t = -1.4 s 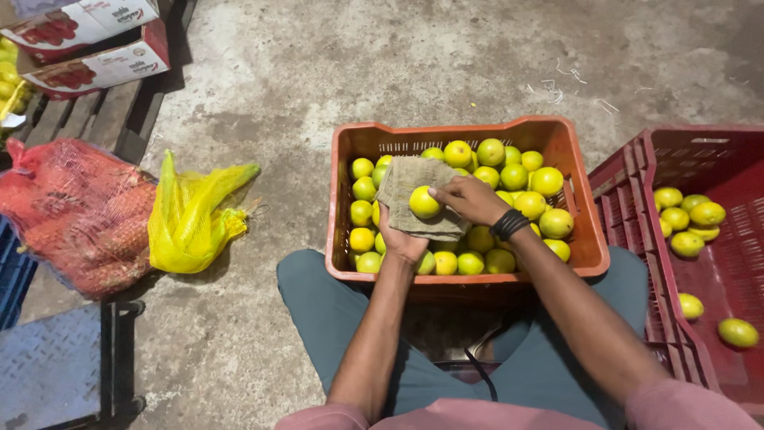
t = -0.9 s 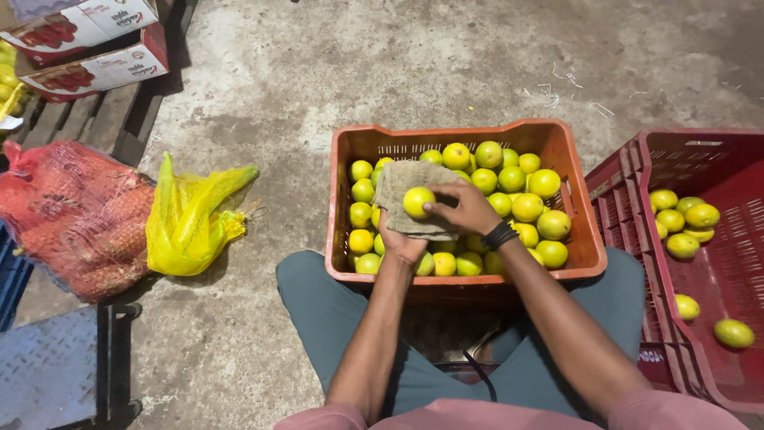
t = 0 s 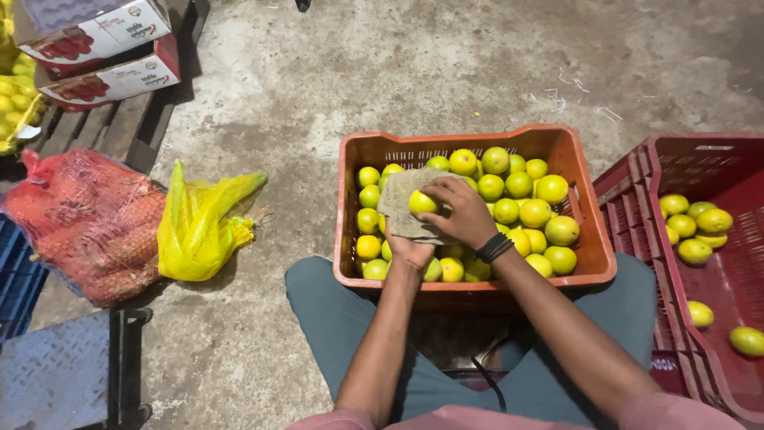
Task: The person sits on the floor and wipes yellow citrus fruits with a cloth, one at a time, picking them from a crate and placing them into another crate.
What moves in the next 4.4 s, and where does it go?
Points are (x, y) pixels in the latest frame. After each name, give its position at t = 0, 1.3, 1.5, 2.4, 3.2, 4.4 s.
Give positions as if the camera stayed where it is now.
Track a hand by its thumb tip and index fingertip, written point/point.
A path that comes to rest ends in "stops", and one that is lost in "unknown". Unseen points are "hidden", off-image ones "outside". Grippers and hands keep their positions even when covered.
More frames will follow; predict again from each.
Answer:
yellow citrus fruit: (424, 203) (425, 222) (423, 208) (423, 204) (418, 214) (431, 204)
right hand: (421, 217)/(423, 190) (417, 230)/(423, 210) (414, 210)/(433, 191) stops

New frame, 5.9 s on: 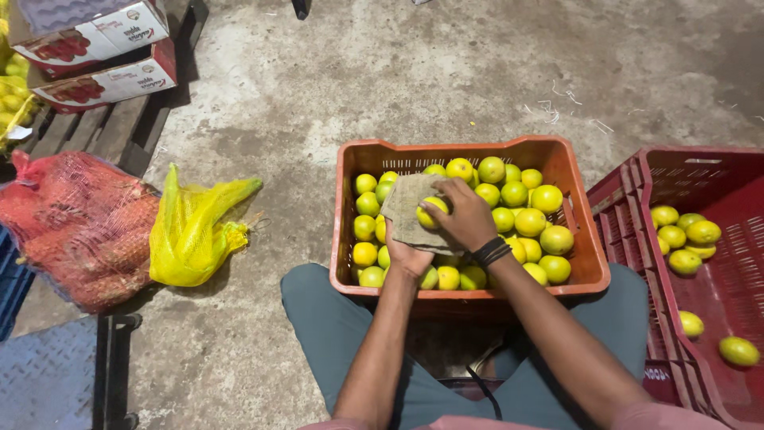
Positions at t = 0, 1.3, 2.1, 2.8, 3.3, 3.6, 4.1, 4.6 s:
right hand: (423, 213)/(433, 193) (422, 228)/(434, 194) (433, 211)/(427, 191) (430, 210)/(437, 181) (426, 216)/(426, 191) (428, 222)/(433, 187) stops

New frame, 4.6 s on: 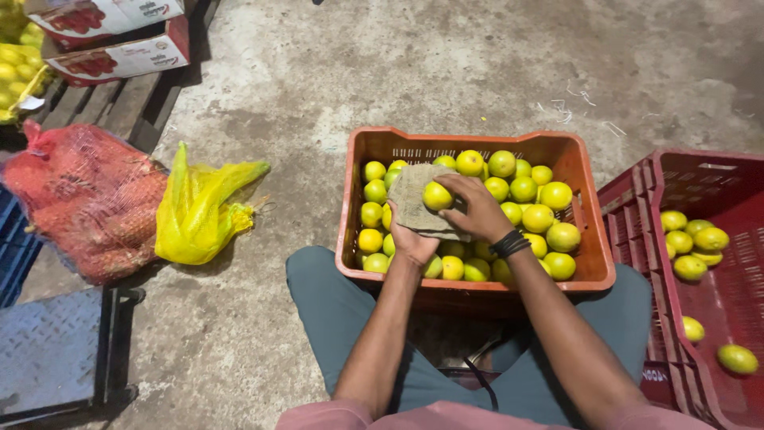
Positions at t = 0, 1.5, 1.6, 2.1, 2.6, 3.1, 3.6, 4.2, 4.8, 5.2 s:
grey-beige folded cloth: (427, 202) (430, 205) (433, 207) (432, 208) (432, 208) (430, 207) (434, 206) (432, 208) (435, 209) (442, 207)
yellow citrus fruit: (437, 195) (453, 185) (442, 201) (439, 204) (440, 207) (442, 195) (441, 222) (443, 203) (453, 209) (527, 179)
right hand: (436, 213)/(437, 178) (438, 202)/(448, 170) (437, 210)/(444, 177) (436, 216)/(436, 185) (428, 214)/(436, 187) (426, 212)/(440, 181) (438, 232)/(440, 209) (434, 217)/(427, 185) (448, 230)/(445, 194) (511, 199)/(527, 161)

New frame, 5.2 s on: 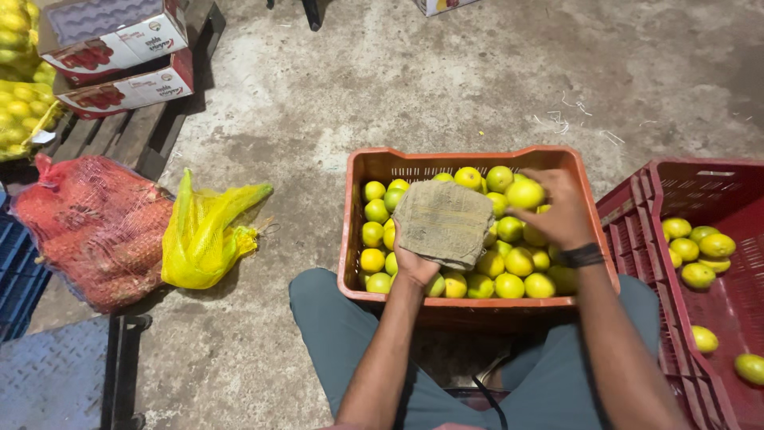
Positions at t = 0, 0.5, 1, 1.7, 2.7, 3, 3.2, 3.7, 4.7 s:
grey-beige folded cloth: (443, 223) (440, 221) (437, 223) (421, 217) (430, 217) stops
yellow citrus fruit: (524, 195) (751, 297) (717, 245) (692, 256) stops
yellow-green citrus fruit: hidden hidden hidden hidden (493, 184) (431, 218) (434, 221) (441, 215) (448, 212)
left hand: (394, 216)/(429, 201) (393, 217)/(425, 201) (390, 219)/(420, 201) (376, 223)/(401, 198) (385, 219)/(414, 197) (393, 217)/(419, 198) stops
right hand: (512, 213)/(525, 174) outside (742, 223)/(735, 215) (470, 252)/(474, 233) (481, 194)/(505, 174) (429, 236)/(428, 205) (432, 236)/(436, 208) (437, 232)/(441, 201) (439, 228)/(446, 200)

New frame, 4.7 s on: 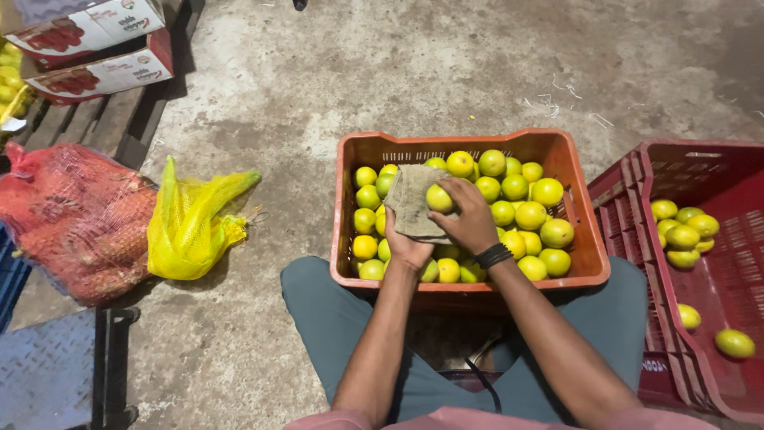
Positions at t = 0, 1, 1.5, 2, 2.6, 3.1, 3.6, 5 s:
yellow-green citrus fruit: (441, 197) (434, 221) (442, 197) (441, 202) (432, 211) (442, 202) (443, 192) (435, 215)
right hand: (431, 213)/(439, 184) (436, 230)/(431, 204) (439, 211)/(446, 184) (437, 214)/(445, 188) (431, 227)/(435, 196) (439, 221)/(443, 185) (435, 213)/(445, 182) (438, 220)/(441, 196)

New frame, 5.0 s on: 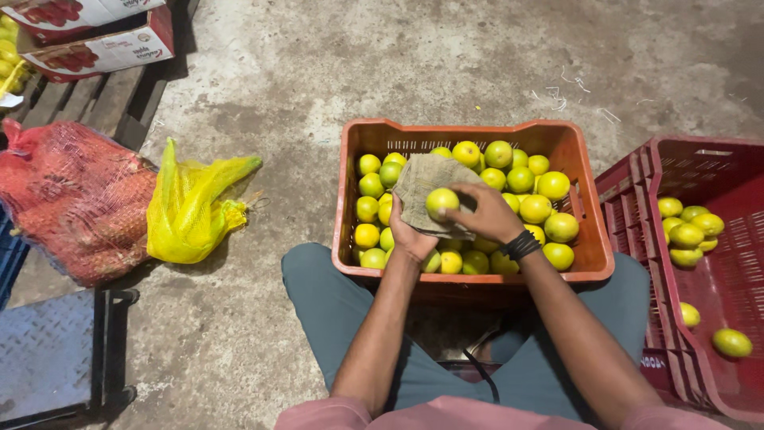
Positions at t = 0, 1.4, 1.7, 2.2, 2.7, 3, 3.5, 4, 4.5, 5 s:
yellow-green citrus fruit: (442, 204) (446, 196) (449, 185) (436, 204) (433, 215) (444, 187) (441, 193) (432, 211) (435, 209) (436, 191)
right hand: (444, 209)/(448, 185) (440, 208)/(445, 178) (452, 187)/(455, 164) (441, 205)/(444, 182) (439, 220)/(439, 196) (445, 192)/(451, 166) (446, 193)/(447, 173) (438, 211)/(444, 195) (436, 223)/(428, 193) (435, 209)/(438, 174)

